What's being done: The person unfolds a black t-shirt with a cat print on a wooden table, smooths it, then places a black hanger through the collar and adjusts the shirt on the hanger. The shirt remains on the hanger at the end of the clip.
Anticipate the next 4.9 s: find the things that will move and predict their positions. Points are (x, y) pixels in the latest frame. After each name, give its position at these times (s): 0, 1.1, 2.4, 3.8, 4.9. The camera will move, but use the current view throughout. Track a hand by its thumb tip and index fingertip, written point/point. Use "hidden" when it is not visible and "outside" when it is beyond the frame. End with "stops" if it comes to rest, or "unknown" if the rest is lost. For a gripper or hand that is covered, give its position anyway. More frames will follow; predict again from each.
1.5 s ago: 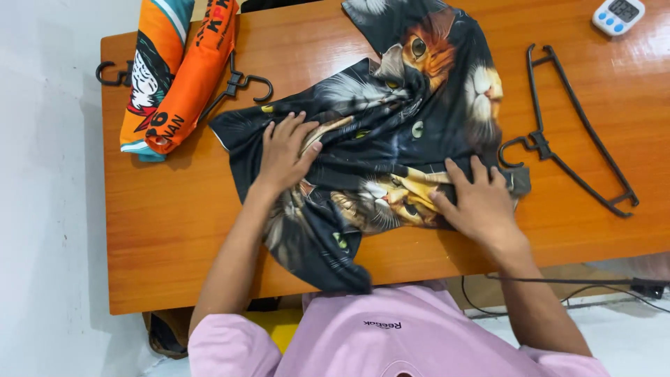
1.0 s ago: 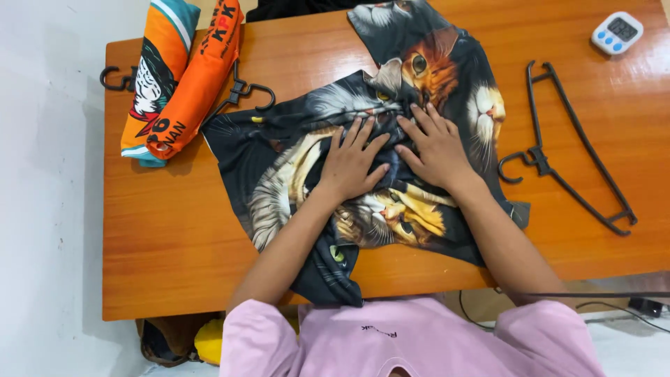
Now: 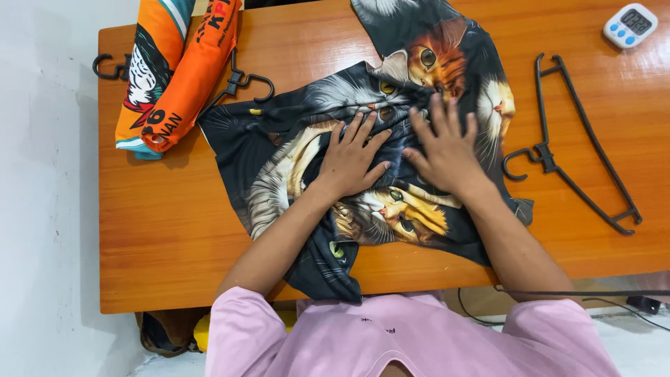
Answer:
left hand: (388, 162)/(389, 132) (388, 162)/(389, 131) (388, 162)/(390, 132) (381, 153)/(367, 114) (386, 168)/(382, 150)
right hand: (403, 151)/(411, 111) (406, 150)/(411, 112) (405, 153)/(408, 152) (390, 163)/(394, 136) (409, 151)/(413, 129)

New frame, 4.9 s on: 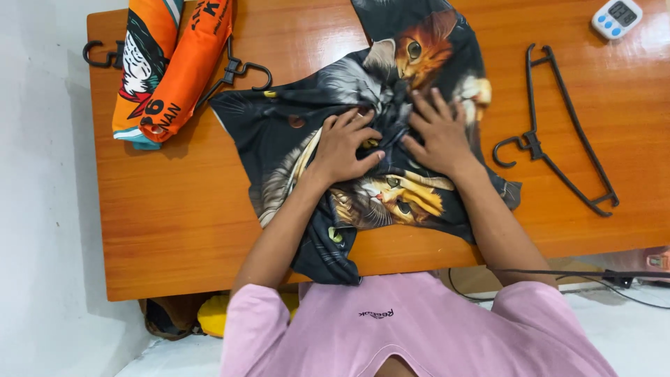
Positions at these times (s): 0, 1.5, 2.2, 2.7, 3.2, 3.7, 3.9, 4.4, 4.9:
black cat-print t-shirt: (379, 141) (364, 141) (385, 144) (388, 135) (398, 109) (402, 109) (400, 129) (398, 139) (378, 135)
black plastic hanger: (560, 134) (560, 134) (560, 134) (560, 134) (560, 134) (560, 134) (560, 134) (577, 112) (578, 120)
left hand: (383, 157)/(378, 139) (314, 141)/(307, 134) (351, 123)/(361, 122) (367, 125)/(366, 94) (326, 117)/(315, 102) (288, 185)/(285, 184) (223, 192)/(216, 194) (407, 180)/(415, 171) (417, 137)/(403, 103)
right hand: (405, 140)/(408, 118) (391, 134)/(391, 109) (421, 117)/(421, 96) (412, 118)/(411, 98) (483, 120)/(490, 109) (513, 181)/(517, 184) (528, 220)/(536, 227) (572, 157)/(582, 160) (619, 172)/(609, 173)

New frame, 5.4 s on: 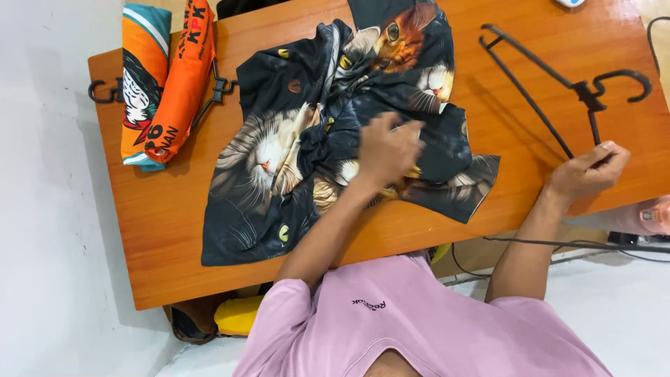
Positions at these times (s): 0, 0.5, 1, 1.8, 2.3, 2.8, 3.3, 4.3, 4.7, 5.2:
black cat-print t-shirt: (351, 134) (337, 134) (336, 134) (326, 133) (327, 134) (326, 131) (325, 132) (333, 129) stops
black plastic hanger: (560, 103) (523, 139) (525, 109) (488, 158) (482, 147) (502, 129) (453, 109) (453, 72) (473, 70) (454, 78)
left hand: (420, 141)/(420, 122) (418, 142)/(389, 164) (430, 132)/(419, 137) (399, 115)/(404, 121) (420, 132)/(421, 139) (401, 124)/(407, 122) (427, 136)/(418, 125) (407, 133)/(409, 120) (430, 148)/(431, 115) (426, 114)/(427, 106)
right hand: (615, 147)/(599, 154) (612, 150)/(591, 171) (591, 127)/(582, 145) (538, 164)/(536, 186) (518, 161)/(519, 182) (538, 148)/(533, 166) (472, 133)/(468, 157) (463, 76)/(450, 89) (475, 77)/(458, 90) (437, 114)/(438, 126)

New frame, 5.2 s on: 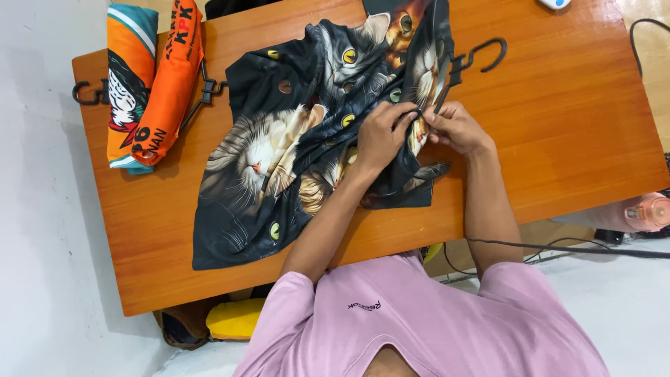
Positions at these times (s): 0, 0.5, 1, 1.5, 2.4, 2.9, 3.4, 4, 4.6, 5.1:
black cat-print t-shirt: (325, 131) (324, 131) (323, 131) (334, 128) (323, 140) (327, 139) (307, 127) (391, 113) (372, 163) (358, 144)
black plastic hanger: (442, 79) (445, 82) (429, 87) (460, 96) (395, 74) (357, 75) (234, 50) (267, 95) (322, 105) (342, 69)
left hand: (415, 114)/(417, 107) (409, 151)/(412, 139) (398, 140)/(401, 130) (405, 135)/(404, 133) (393, 94)/(392, 55) (370, 73)/(361, 95) (226, 29)/(241, 13) (261, 83)/(283, 84) (326, 97)/(317, 115) (270, 138)/(229, 115)
right hand: (427, 114)/(428, 126) (448, 94)/(464, 104) (478, 81)/(467, 82) (488, 69)/(523, 45) (381, 77)/(409, 44) (374, 85)/(380, 71) (386, 177)/(366, 152) (525, 118)/(525, 98) (371, 114)/(367, 81) (400, 69)/(403, 69)

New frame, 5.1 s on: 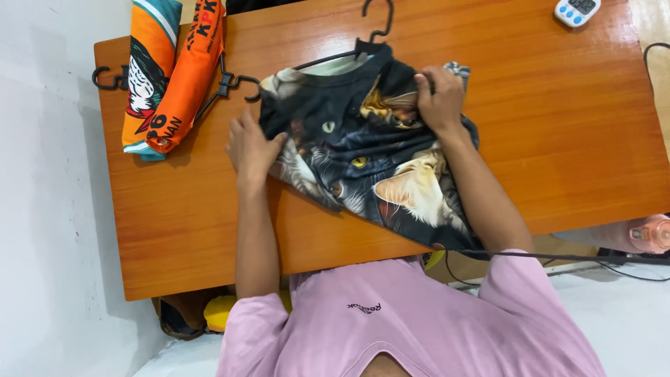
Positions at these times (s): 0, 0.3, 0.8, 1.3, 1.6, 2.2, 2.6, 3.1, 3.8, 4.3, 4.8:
black cat-print t-shirt: (372, 147) (391, 151) (398, 152) (399, 150) (398, 150) (398, 152) (399, 151) (400, 148) (393, 155) (400, 149) (398, 148)
black plastic hanger: (361, 71) (399, 84) (416, 90) (393, 77) (403, 73) (396, 79) (401, 79) (399, 71) (384, 92) (414, 80) (406, 83)
left hand: (284, 134)/(246, 109) (248, 130)/(257, 122) (296, 101)/(289, 84) (349, 85)/(353, 86) (317, 98)/(292, 79) (310, 86)/(308, 95) (308, 77)/(312, 68) (349, 74)/(334, 48) (333, 97)/(339, 89) (318, 91)/(315, 78) (362, 79)/(375, 71)
right hand: (418, 75)/(421, 75) (451, 82)/(453, 87) (466, 83)/(475, 88) (442, 80)/(447, 82) (467, 79)/(471, 78) (454, 81)/(462, 84) (466, 78)/(473, 82) (453, 67)/(461, 73) (405, 91)/(400, 86) (447, 84)/(442, 91) (425, 94)/(426, 102)

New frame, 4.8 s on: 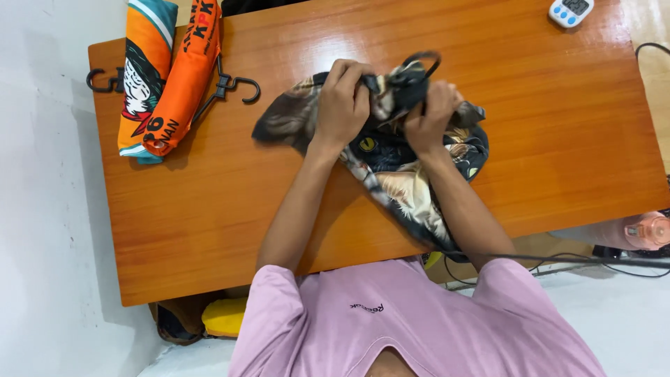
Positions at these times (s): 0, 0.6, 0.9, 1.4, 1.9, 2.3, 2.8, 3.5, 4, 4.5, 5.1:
black plastic hanger: (403, 84) (416, 76) (408, 78) (406, 86) hidden hidden hidden (370, 100) (372, 106) (371, 105) (377, 101)
left hand: (360, 80)/(373, 72) (277, 98)/(259, 53) (333, 73)/(322, 64) (404, 125)/(409, 111) (318, 69)/(317, 81) (359, 83)/(365, 66) (341, 112)/(344, 92) (336, 110)/(331, 106) (334, 114)/(336, 118) (333, 116)/(339, 120) (347, 109)/(335, 106)
right hand: (422, 94)/(423, 103) (450, 83)/(446, 94) (440, 87)/(437, 98) (423, 99)/(418, 96) (416, 101)/(413, 108) (417, 98)/(413, 99) (412, 93)/(407, 100) (397, 92)/(408, 68) (421, 85)/(419, 69) (422, 92)/(416, 66) (408, 98)/(404, 97)

